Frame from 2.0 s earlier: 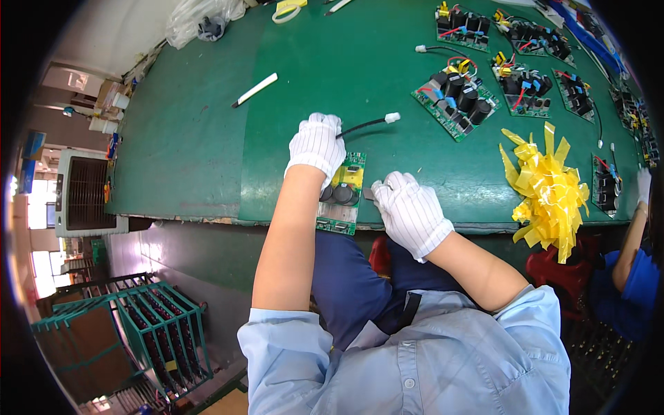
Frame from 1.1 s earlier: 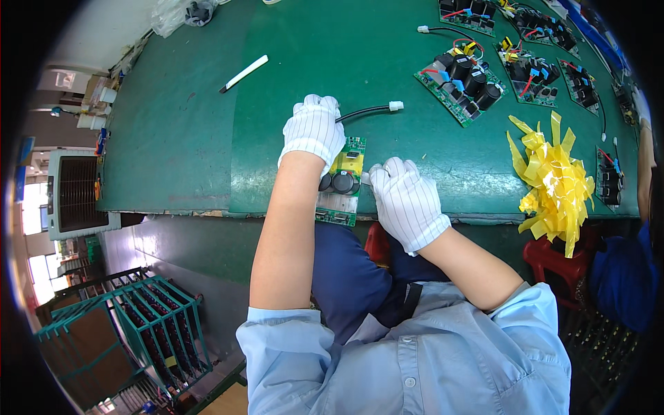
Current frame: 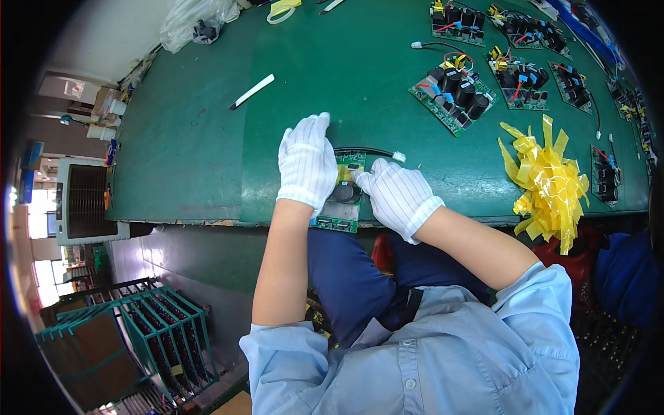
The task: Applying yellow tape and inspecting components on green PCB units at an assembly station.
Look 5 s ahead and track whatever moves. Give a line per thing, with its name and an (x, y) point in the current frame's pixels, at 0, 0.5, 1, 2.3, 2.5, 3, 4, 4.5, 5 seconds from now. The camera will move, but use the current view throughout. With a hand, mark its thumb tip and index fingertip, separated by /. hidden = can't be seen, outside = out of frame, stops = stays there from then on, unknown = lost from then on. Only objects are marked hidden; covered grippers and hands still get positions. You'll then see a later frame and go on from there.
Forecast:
small green circuit board with capacitors and cable: (330, 191) (323, 196) (326, 199) (305, 197) (286, 206) (347, 214) (606, 87) hidden hidden
small metal blade: (354, 177) hidden hidden (351, 194) (353, 218) (396, 224) hidden hidden hidden
strip of yellow tape: (347, 172) (330, 172) (370, 153) hidden hidden hidden hidden hidden hidden
left hand: (326, 142)/(325, 118) (306, 122)/(301, 106) (294, 123)/(295, 107) (248, 166)/(251, 166) (250, 166)/(250, 163) (250, 166)/(250, 163) (300, 186)/(295, 175) (304, 179)/(296, 173) (271, 257)/(257, 260)
right hand: (375, 188)/(361, 173) (353, 184)/(350, 174) (419, 183)/(406, 162) (346, 204)/(351, 180) (357, 217)/(345, 191) (400, 221)/(383, 185) (606, 93)/(611, 99) unknown

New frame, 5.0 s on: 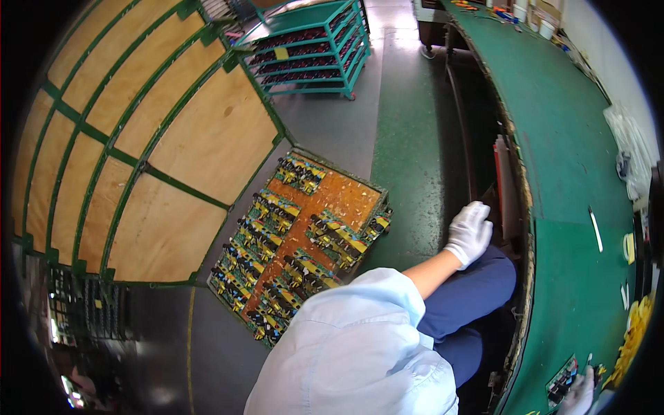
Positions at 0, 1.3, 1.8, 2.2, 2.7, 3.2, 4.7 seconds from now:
large green double circuit board: hidden hidden hidden (422, 169) (502, 214) (501, 213) (533, 313)
small metal blade: hidden (520, 241) (517, 235) hidden hidden hidden (515, 358)
white-handled brush: (596, 229) (596, 229) (596, 229) (596, 229) (593, 231) (589, 237) (596, 250)
small yellow tape piece: hidden hidden hidden hidden (476, 243) (480, 241) (520, 338)
small yellow tape piece: hidden hidden hidden hidden (498, 235) hidden (535, 327)
small yellow tape piece: hidden hidden hidden hidden (539, 217) (543, 207) (564, 305)
small yellow tape piece: hidden hidden hidden hidden (558, 209) (561, 195) (577, 296)
left hand: (483, 225)/(482, 209) (326, 243)/(321, 239) (321, 208)/(324, 210) (416, 157)/(429, 159) (494, 189)/(505, 194) (494, 195)/(507, 201) (540, 270)/(541, 297)
right hand: (571, 378)/(583, 362) (522, 241)/(527, 243) (517, 242)/(522, 241) (586, 237)/(588, 236) (589, 248)/(590, 250) (584, 258)/(592, 255) (505, 367)/(521, 363)

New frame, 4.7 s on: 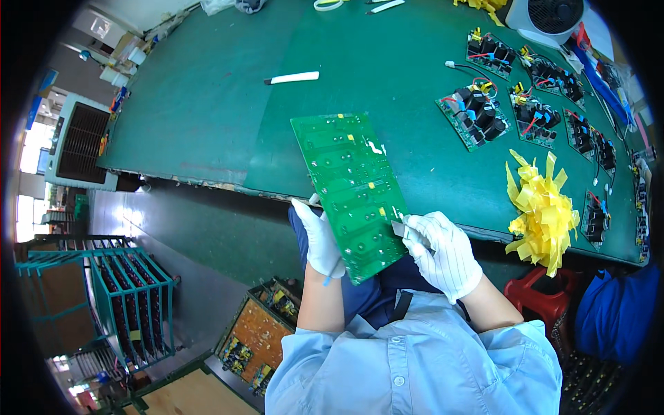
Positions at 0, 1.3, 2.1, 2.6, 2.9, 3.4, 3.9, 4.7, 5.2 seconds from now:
small metal blade: (399, 229) (395, 233) (395, 230) hidden hidden hidden hidden (387, 208) (402, 203)
small yellow tape piece: (382, 211) (388, 219) (389, 219) (388, 218) hidden hidden hidden (378, 199) (395, 194)
small yellow tape piece: (371, 186) (373, 194) (374, 194) (375, 194) (375, 195) (375, 195) hidden hidden (377, 199)
small yellow tape piece: (351, 137) (344, 148) (343, 148) (347, 147) stops
small yellow tape piece: (340, 116) (330, 128) (329, 127) (333, 125) stops
left hand: (290, 198)/(336, 174) (317, 216)/(340, 196) (318, 215)/(342, 197) (324, 213)/(351, 197) (323, 214)/(350, 198) (322, 213)/(351, 198) (323, 216)/(355, 196) (319, 222)/(350, 201) (319, 214)/(346, 199)
right hand: (409, 243)/(409, 219) (410, 245)/(408, 226) (409, 241)/(405, 212) (409, 240)/(394, 211) (407, 244)/(392, 209) (453, 196)/(441, 166) (400, 216)/(381, 186) (400, 216)/(400, 207) (409, 216)/(406, 195)

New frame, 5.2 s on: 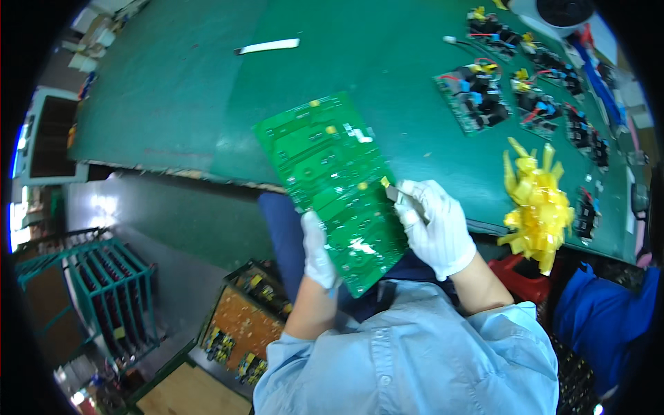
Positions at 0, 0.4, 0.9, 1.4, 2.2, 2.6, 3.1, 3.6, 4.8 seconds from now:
large green double circuit board: (334, 192) (333, 188) (336, 191) (336, 202) (335, 200) (337, 201) (338, 202) (339, 198) (342, 203)
small metal blade: (392, 193) (513, 226) (492, 239) (383, 206) (370, 206) hidden hidden hidden (347, 153)
small yellow tape piece: (385, 183) (509, 217) hidden hidden hidden hidden hidden hidden hidden
small yellow tape piece: (330, 130) (320, 131) (327, 131) (336, 138) (336, 136) (337, 138) (335, 139) (332, 140) (340, 142)
small yellow tape piece: (314, 103) (305, 105) (315, 104) (323, 111) (324, 110) (325, 112) (322, 112) (320, 114) (326, 114)
left hand: (296, 206)/(326, 186) (287, 216)/(316, 188) (289, 212)/(309, 183) (289, 212)/(321, 189) (285, 212)/(320, 183) (287, 213)/(321, 185) (286, 212)/(321, 183) (288, 216)/(320, 182) (299, 219)/(345, 190)
right hand: (400, 207)/(398, 184) (515, 239)/(522, 215) (491, 249)/(508, 214) (399, 222)/(395, 199) (388, 219)/(378, 194) (391, 222)/(362, 184) (380, 169)/(357, 137) (450, 213)/(444, 178) (362, 168)/(358, 152)

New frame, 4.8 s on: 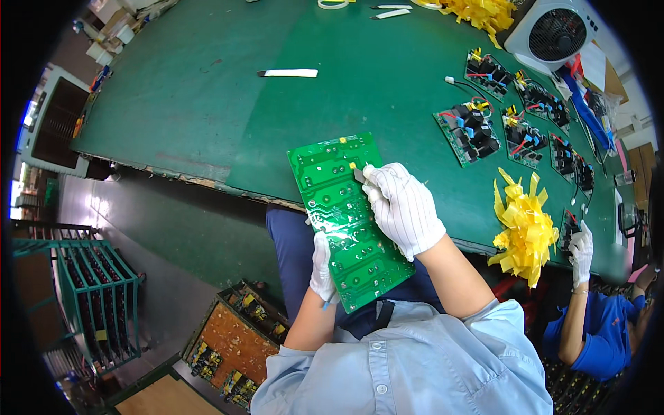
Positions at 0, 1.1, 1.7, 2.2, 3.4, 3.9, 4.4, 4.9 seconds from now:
small metal blade: (359, 175) (362, 179) (382, 175) hidden (354, 153) hidden hidden hidden
small yellow tape piece: (352, 166) (358, 167) (382, 152) (500, 236) hidden hidden hidden hidden
left hand: (311, 232)/(352, 211) (326, 236)/(357, 222) (326, 233)/(360, 220) (299, 239)/(334, 221) (330, 238)/(356, 222) (324, 235)/(354, 223) (299, 233)/(332, 209) (302, 219)/(339, 200)
right hand: (371, 190)/(369, 175) (372, 193)/(368, 161) (391, 177)/(381, 148) (498, 254)/(505, 233) (366, 165)/(363, 152) (370, 158)/(353, 129) (488, 258)/(489, 233) (491, 261)/(497, 232)

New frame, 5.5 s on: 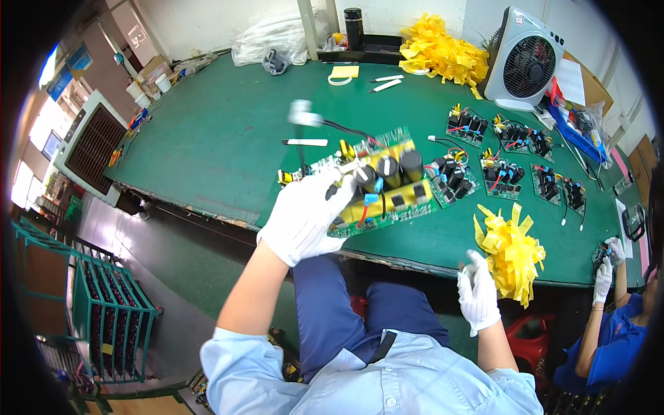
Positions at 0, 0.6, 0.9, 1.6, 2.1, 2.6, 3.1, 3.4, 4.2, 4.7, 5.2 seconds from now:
large green double circuit board: (358, 189) (348, 223) stops
small metal blade: (463, 268) (406, 257) (404, 258) (413, 256) (414, 254) (405, 259) (399, 259) (401, 260) hidden hidden hidden
left hand: (338, 237)/(350, 186) (358, 258)/(353, 232) (377, 252)/(370, 214) (358, 238)/(356, 223) (383, 248)/(366, 215) (382, 242)/(389, 220) (390, 258)/(392, 235) (392, 260)/(395, 239) (385, 256)/(393, 238) stops
right hand: (459, 276)/(466, 252) (414, 264)/(414, 254) (411, 265)/(412, 255) (419, 265)/(419, 252) (417, 264)/(419, 250) (412, 267)/(411, 258) (407, 269)/(410, 262) (406, 266)/(410, 261) (407, 262)/(397, 246) (409, 251)/(398, 247) (407, 245)/(402, 242)

